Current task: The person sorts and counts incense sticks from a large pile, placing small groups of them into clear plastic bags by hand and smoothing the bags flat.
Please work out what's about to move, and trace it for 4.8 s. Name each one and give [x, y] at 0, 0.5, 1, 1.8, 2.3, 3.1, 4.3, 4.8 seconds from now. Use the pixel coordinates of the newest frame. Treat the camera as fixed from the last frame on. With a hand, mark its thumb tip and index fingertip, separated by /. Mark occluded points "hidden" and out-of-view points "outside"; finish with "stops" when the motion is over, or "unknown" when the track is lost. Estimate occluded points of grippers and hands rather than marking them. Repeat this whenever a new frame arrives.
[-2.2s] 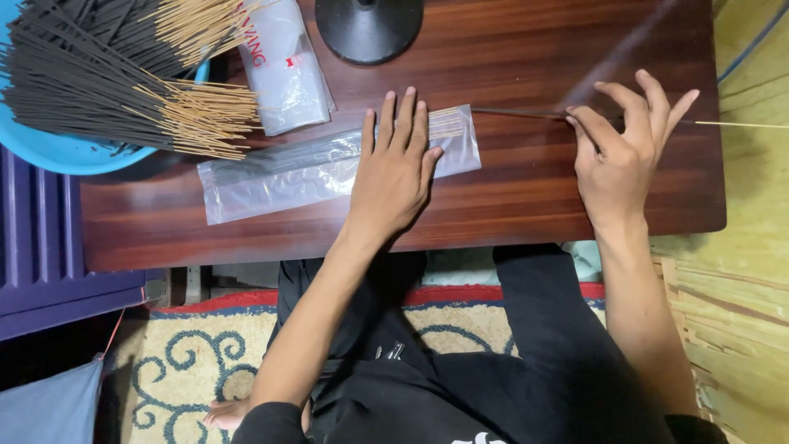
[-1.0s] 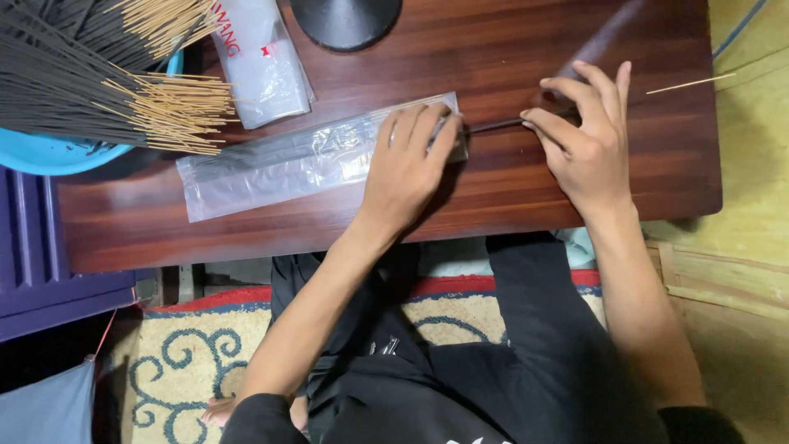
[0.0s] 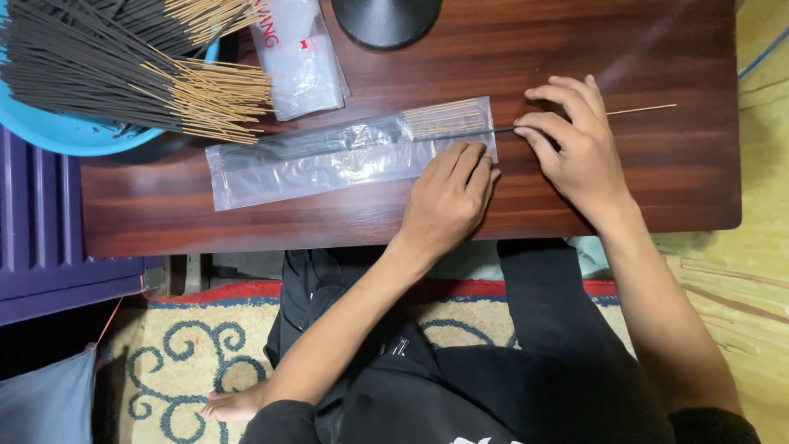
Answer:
black incense stick: [542, 123] [499, 130] [464, 135] [420, 143] [360, 154] hidden hidden hidden
left hand: [496, 167]/[487, 157] [495, 170]/[484, 154] [491, 169]/[484, 154] [493, 168]/[478, 152] [489, 168]/[476, 155] [488, 168]/[475, 159] [357, 169]/[348, 165] [340, 177]/[291, 173]
right hand: [522, 126]/[521, 128] [502, 130]/[500, 130] [502, 129]/[502, 132] [552, 130]/[536, 107] [508, 129]/[511, 92] [502, 130]/[509, 93] [369, 154]/[360, 132] [372, 166]/[359, 168]

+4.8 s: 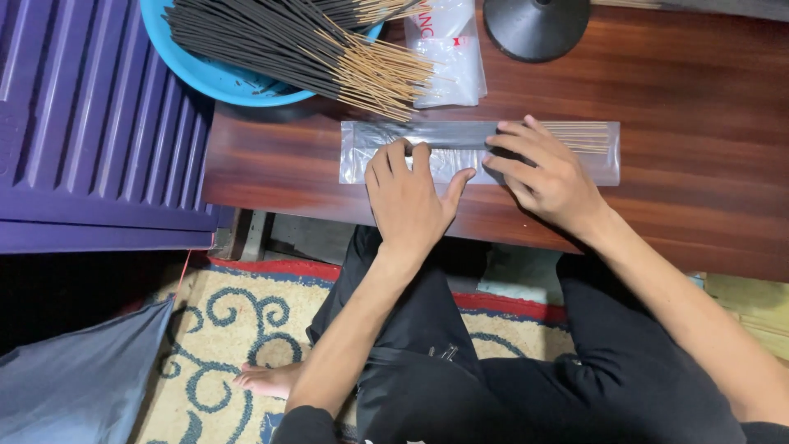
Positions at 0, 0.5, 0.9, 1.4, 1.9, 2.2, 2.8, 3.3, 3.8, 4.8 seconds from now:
left hand: [469, 167]/[422, 155] [466, 168]/[420, 163] [470, 170]/[464, 128] [471, 172]/[464, 129] [470, 171]/[439, 125] [471, 173]/[430, 124] [467, 176]/[456, 128] [436, 166]/[429, 128] [433, 174]/[442, 158] [441, 143]/[439, 120]
right hand: [498, 164]/[485, 163] [508, 151]/[489, 156] [503, 163]/[486, 150] [489, 170]/[483, 128] [489, 168]/[484, 131] [484, 169]/[475, 124] [472, 170]/[455, 135] [448, 157]/[434, 142] stops

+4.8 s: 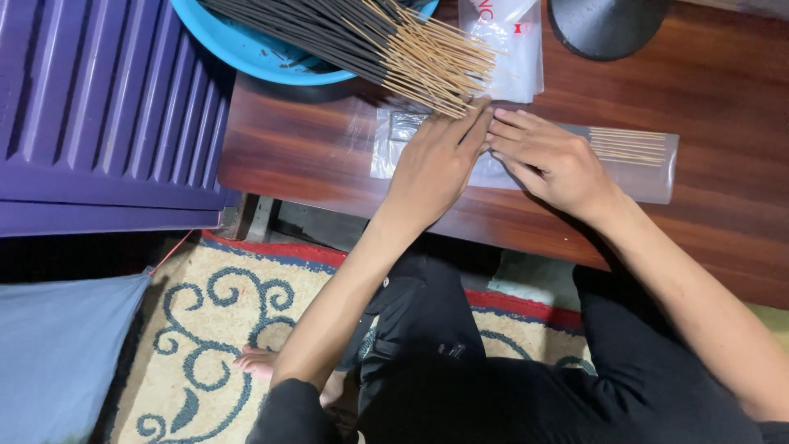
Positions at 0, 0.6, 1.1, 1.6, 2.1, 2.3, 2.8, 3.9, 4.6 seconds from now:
left hand: [486, 141]/[487, 115] [489, 148]/[487, 119] [489, 148]/[487, 119] [509, 155]/[524, 122] [512, 159]/[523, 116] [526, 174]/[522, 118] [486, 182]/[478, 171] [354, 27]/[379, 9] [378, 20]/[389, 16]
right hand: [495, 151]/[481, 143] [509, 148]/[497, 139] [547, 155]/[536, 144] [550, 164]/[540, 142] [553, 161]/[542, 141] [549, 157]/[536, 145] [549, 110]/[544, 98] [395, 37]/[397, 27] [423, 41]/[424, 37]

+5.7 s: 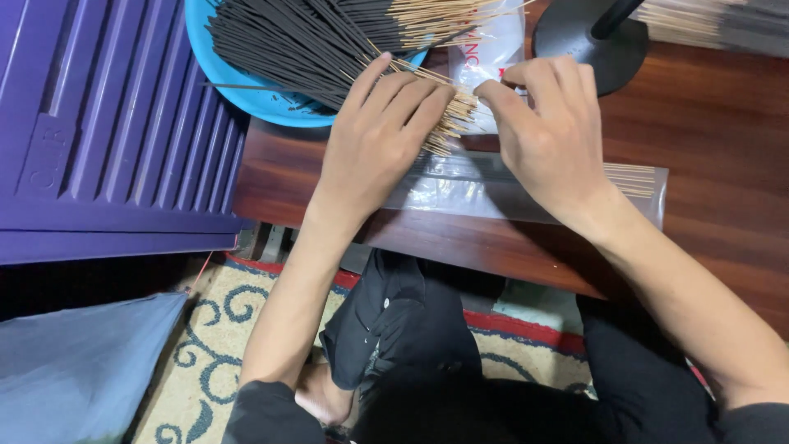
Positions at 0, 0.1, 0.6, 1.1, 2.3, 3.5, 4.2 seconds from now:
black incense stick: [357, 90] [366, 113] [500, 175] [583, 210] [655, 213] [711, 213] [732, 216]
left hand: [432, 95]/[447, 91] [448, 111]/[470, 88] [516, 182]/[543, 171] [633, 210]/[681, 189] [617, 204]/[633, 202] [619, 212]/[623, 203] [609, 205]/[617, 197]
right hand: [512, 81]/[489, 89] [536, 94]/[505, 103] [607, 174]/[605, 169] [648, 214]/[657, 210] [632, 209]/[641, 205] [662, 203]/[658, 205] [666, 201]/[665, 200]

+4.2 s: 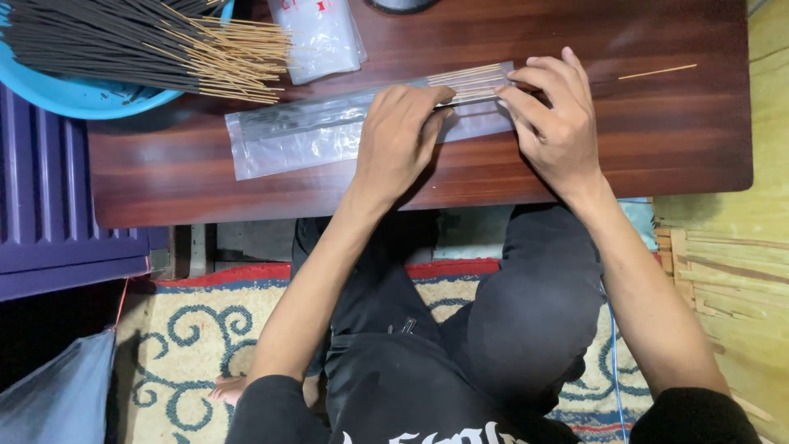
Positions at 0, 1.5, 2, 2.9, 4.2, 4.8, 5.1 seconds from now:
black incense stick: [555, 88] [578, 103] [671, 86] [666, 76] [548, 87] [487, 100] [465, 103]
left hand: [446, 111]/[448, 100] [457, 118]/[457, 112] [481, 134]/[456, 64] [480, 129]/[453, 62] [491, 167]/[492, 126] stops
right hand: [505, 94]/[502, 93] [497, 105]/[498, 107] [563, 74]/[560, 83] [550, 77]/[549, 80] [545, 85]/[546, 84] [535, 93]/[537, 89] [564, 87]/[569, 76]

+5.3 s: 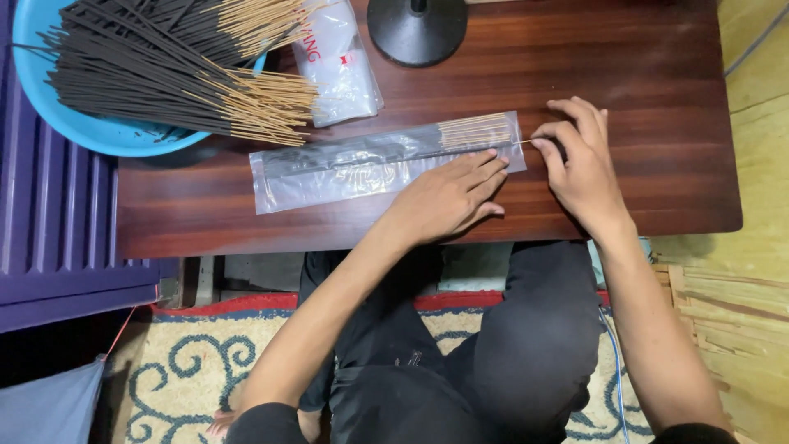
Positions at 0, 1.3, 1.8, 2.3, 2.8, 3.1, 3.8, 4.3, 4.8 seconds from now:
left hand: [503, 207]/[506, 170] [505, 204]/[506, 171] [396, 175]/[390, 175] [396, 179]/[377, 169] [394, 178]/[362, 172] [368, 170]/[353, 172] [342, 175]/[316, 176] [362, 188]/[351, 147] [368, 188]/[353, 144]
right hand: [537, 140]/[539, 137] [531, 132]/[533, 105] [431, 157]/[426, 141] [408, 162]/[400, 142] [409, 162]/[385, 150] [395, 161]/[372, 148] [379, 164]/[357, 174] [381, 168]/[357, 175] [384, 164]/[359, 164]

